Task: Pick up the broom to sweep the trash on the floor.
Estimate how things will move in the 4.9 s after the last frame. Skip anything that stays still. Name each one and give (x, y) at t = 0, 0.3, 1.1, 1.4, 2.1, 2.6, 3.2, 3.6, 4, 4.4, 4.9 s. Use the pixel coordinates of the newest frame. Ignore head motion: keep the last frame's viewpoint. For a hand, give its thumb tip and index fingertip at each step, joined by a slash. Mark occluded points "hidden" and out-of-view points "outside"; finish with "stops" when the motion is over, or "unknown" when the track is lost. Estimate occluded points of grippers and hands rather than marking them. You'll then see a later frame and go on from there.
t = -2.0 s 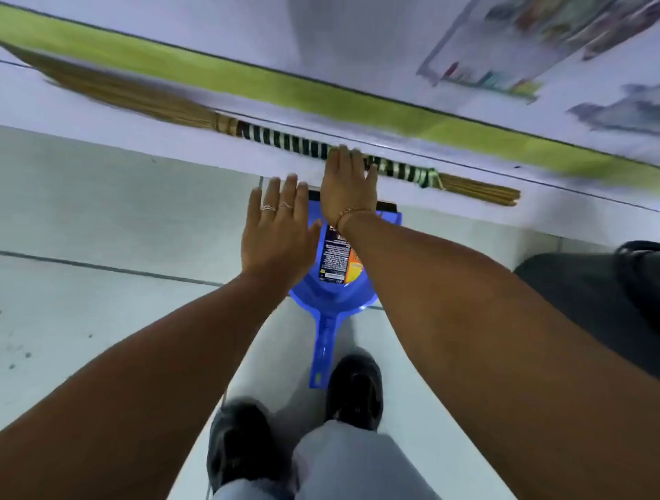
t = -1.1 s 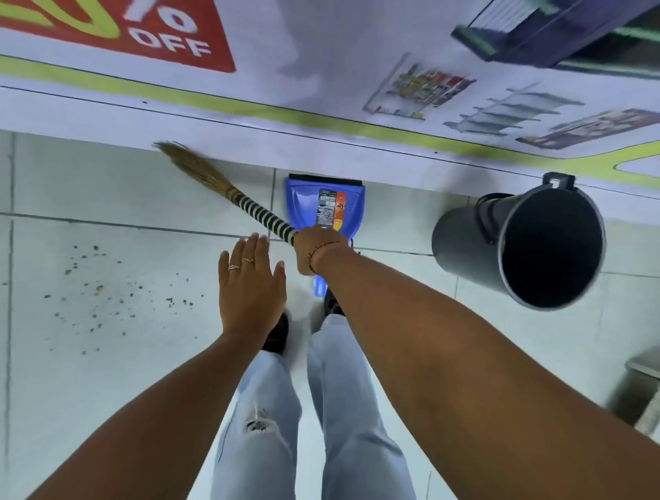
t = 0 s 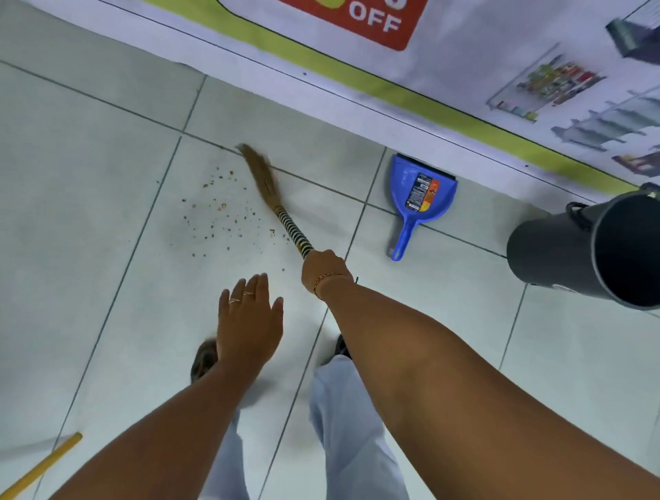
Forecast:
straw broom with striped handle: (301, 242) (247, 265) (244, 351) (209, 344) (186, 351) (158, 371) (129, 344) (70, 343) (73, 382) (130, 353) (150, 405)
pile of brown crumbs: (225, 211) (208, 221) (133, 251) (134, 256) (112, 255) (112, 255) (84, 260) (46, 273) (46, 273) (165, 228) (213, 204)
left hand: (275, 303)/(258, 281) (214, 322)/(203, 295) (132, 360)/(129, 326) (104, 386)/(103, 350) (71, 395)/(69, 358) (59, 385)/(58, 350) (37, 378)/(36, 340) (8, 386)/outside (19, 395)/(10, 357) (28, 388)/(19, 349) (69, 397)/(59, 357)
right hand: (311, 264)/(315, 261) (253, 294)/(262, 289) (228, 376)/(242, 371) (197, 370)/(213, 367) (162, 398)/(189, 370) (139, 400)/(151, 399) (110, 380)/(130, 364) (74, 417)/(100, 375) (77, 413)/(94, 402) (122, 382)/(142, 373) (179, 436)/(186, 413)

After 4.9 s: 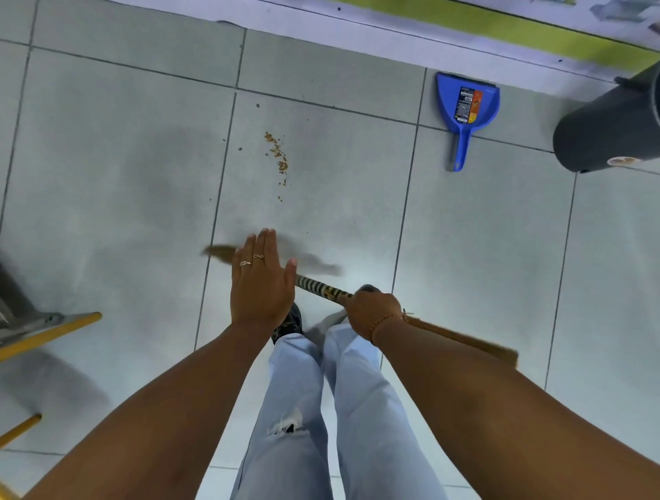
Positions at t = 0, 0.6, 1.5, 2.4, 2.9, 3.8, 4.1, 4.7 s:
straw broom with striped handle: (323, 290) (365, 243) (404, 219) (349, 143) (405, 77) (382, 138) (383, 84) (352, 64)
pile of brown crumbs: (277, 157) (277, 157) (277, 157) (277, 157) (277, 157) (290, 126) (290, 99) (290, 99)
left hand: (291, 262)/(268, 236) (336, 244)/(312, 222) (360, 229)/(335, 212) (322, 157)/(298, 137) (328, 109)/(304, 99) (351, 105)/(328, 97) (338, 110)/(314, 105) (319, 102)/(296, 97)
right hand: (360, 303)/(351, 293) (391, 257)/(388, 257) (439, 227)/(427, 225) (400, 167)/(404, 159) (421, 92)/(421, 98) (427, 165)/(410, 156) (424, 126)/(408, 108) (378, 77)/(374, 79)

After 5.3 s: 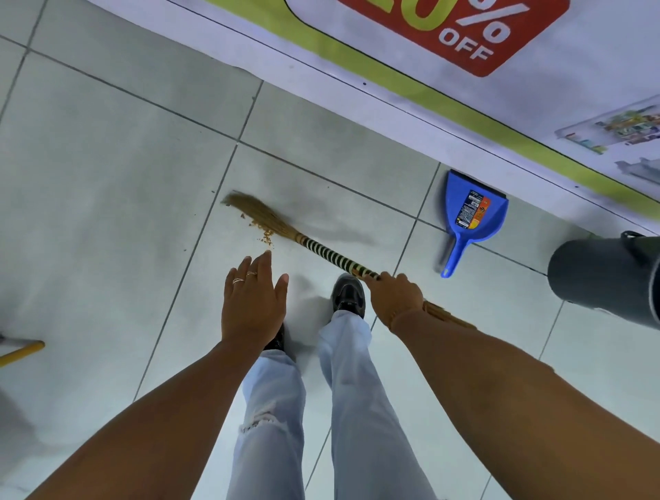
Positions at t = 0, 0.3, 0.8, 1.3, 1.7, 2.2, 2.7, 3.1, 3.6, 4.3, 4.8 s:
straw broom with striped handle: (340, 261) (368, 265) (330, 303) (304, 299) (306, 202) (273, 162) (325, 211) (353, 202) (332, 242) (195, 323) (147, 380)
pile of brown crumbs: (262, 229) (256, 238) (256, 238) (240, 243) (242, 229) (242, 229) (255, 233) stops
left hand: (282, 278)/(263, 256) (273, 299)/(255, 273) (253, 301)/(237, 275) (226, 310)/(209, 284) (230, 269)/(210, 254) (237, 238)/(215, 224) (262, 264)/(243, 256) (261, 284)/(243, 272) (258, 284)/(239, 267) (139, 377)/(128, 349) (71, 431)/(62, 403)
right hand: (381, 291)/(369, 273) (400, 320)/(389, 291) (346, 335)/(346, 327) (337, 353)/(330, 325) (322, 228)/(322, 217) (307, 174)/(301, 169) (366, 210)/(350, 205) (403, 230)/(383, 213) (373, 256)/(359, 244) (217, 382)/(218, 348) (147, 412)/(163, 404)

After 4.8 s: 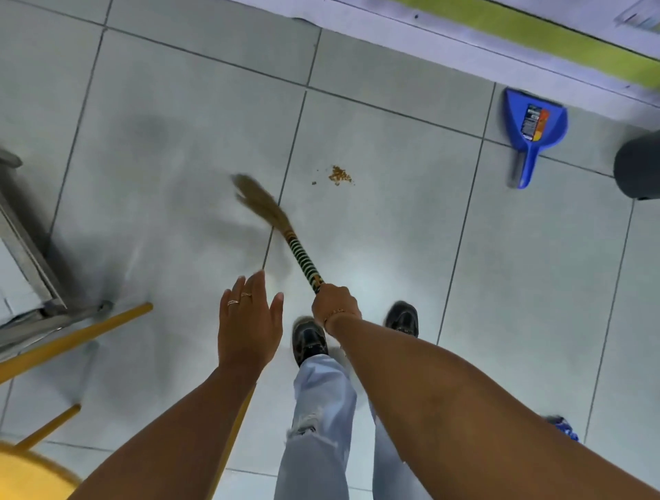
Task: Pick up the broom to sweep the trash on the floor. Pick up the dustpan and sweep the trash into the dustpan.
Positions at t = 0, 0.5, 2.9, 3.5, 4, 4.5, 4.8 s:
straw broom with striped handle: (310, 271) (365, 272) (631, 161) (578, 152) (440, 181) (390, 203) (406, 214)
blue plastic dustpan: (533, 128) (533, 128) (537, 133) (475, 167) (331, 218) (318, 228) (318, 223)
left hand: (277, 298)/(257, 280) (295, 304)/(273, 281) (564, 171)/(542, 161) (501, 198)/(475, 206) (323, 269)/(306, 258) (316, 265)/(305, 261) (308, 264)/(299, 247)
right hand: (321, 295)/(325, 296) (377, 299)/(377, 298) (632, 181)/(619, 195) (588, 184)/(580, 186) (445, 199)/(449, 197) (388, 209)/(394, 210) (402, 221)/(409, 204)

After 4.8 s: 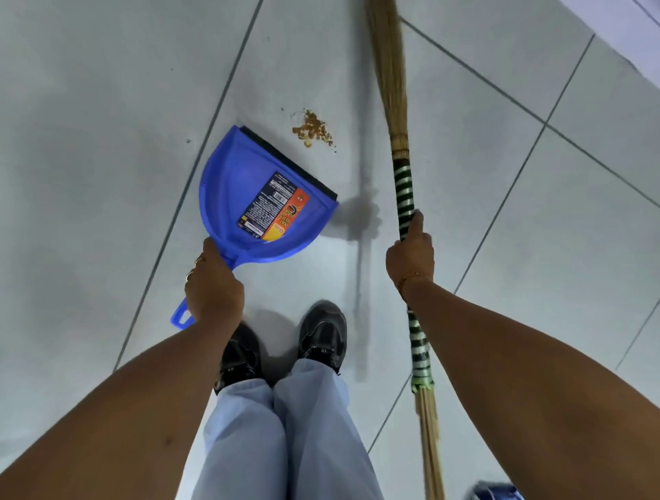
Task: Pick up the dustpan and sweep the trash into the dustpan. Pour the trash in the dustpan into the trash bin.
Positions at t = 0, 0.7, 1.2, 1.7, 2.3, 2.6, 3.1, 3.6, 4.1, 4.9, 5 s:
straw broom with striped handle: (407, 227) (402, 290) (400, 273) (397, 261) (378, 282) (366, 248) (375, 288) (435, 293) outside outside outside
blue plastic dustpan: (260, 206) (242, 188) (211, 203) (198, 208) (178, 211) (161, 221) (163, 212) (226, 120) outside outside outside
pile of brown crumbs: (312, 130) (262, 160) (225, 170) (219, 179) (203, 181) (181, 190) (189, 175) (235, 62) (512, 60) outside outside
left hand: (222, 282)/(211, 248) (198, 255)/(181, 211) (164, 276)/(144, 232) (148, 294)/(138, 267) (137, 294)/(120, 266) (124, 308)/(108, 284) (125, 313)/(109, 286) (187, 329)/(150, 286) (633, 472)/(575, 403) outside outside
right hand: (399, 240)/(416, 211) (397, 286)/(405, 304) (388, 262)/(402, 288) (383, 248)/(395, 280) (367, 270)/(388, 296) (347, 236)/(370, 263) (363, 276)/(379, 310) (427, 316)/(427, 297) outside outside outside

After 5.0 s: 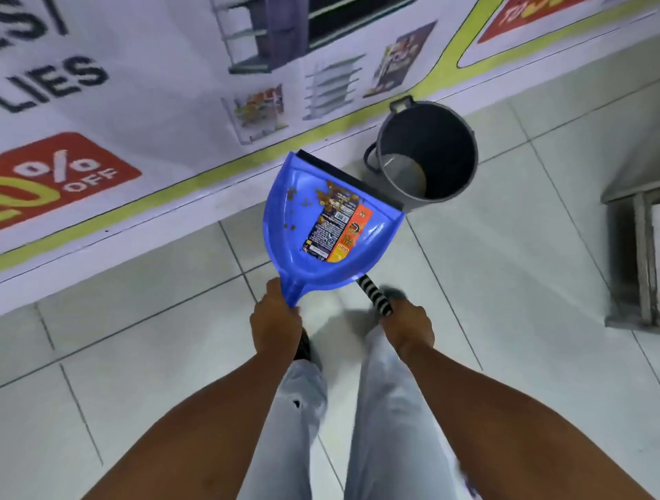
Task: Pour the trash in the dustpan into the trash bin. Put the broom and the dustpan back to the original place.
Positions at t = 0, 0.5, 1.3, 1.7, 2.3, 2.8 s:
straw broom with striped handle: (379, 301) (435, 239) (464, 212) (456, 206) (364, 233) (276, 245)
blue plastic dustpan: (326, 227) (406, 158) (438, 120) (441, 122) (290, 155) (175, 227)
pile of brown crumbs: (330, 199) (417, 144) hidden hidden hidden hidden
left hand: (293, 307)/(281, 285) (369, 193)/(367, 184) (440, 142)/(433, 137) (419, 151)/(415, 140) (291, 234)/(275, 227) (198, 303)/(180, 302)
right hand: (391, 313)/(389, 309) (456, 240)/(452, 240) (482, 211)/(475, 214) (478, 209)/(470, 211) (377, 248)/(374, 235) (282, 248)/(284, 244)

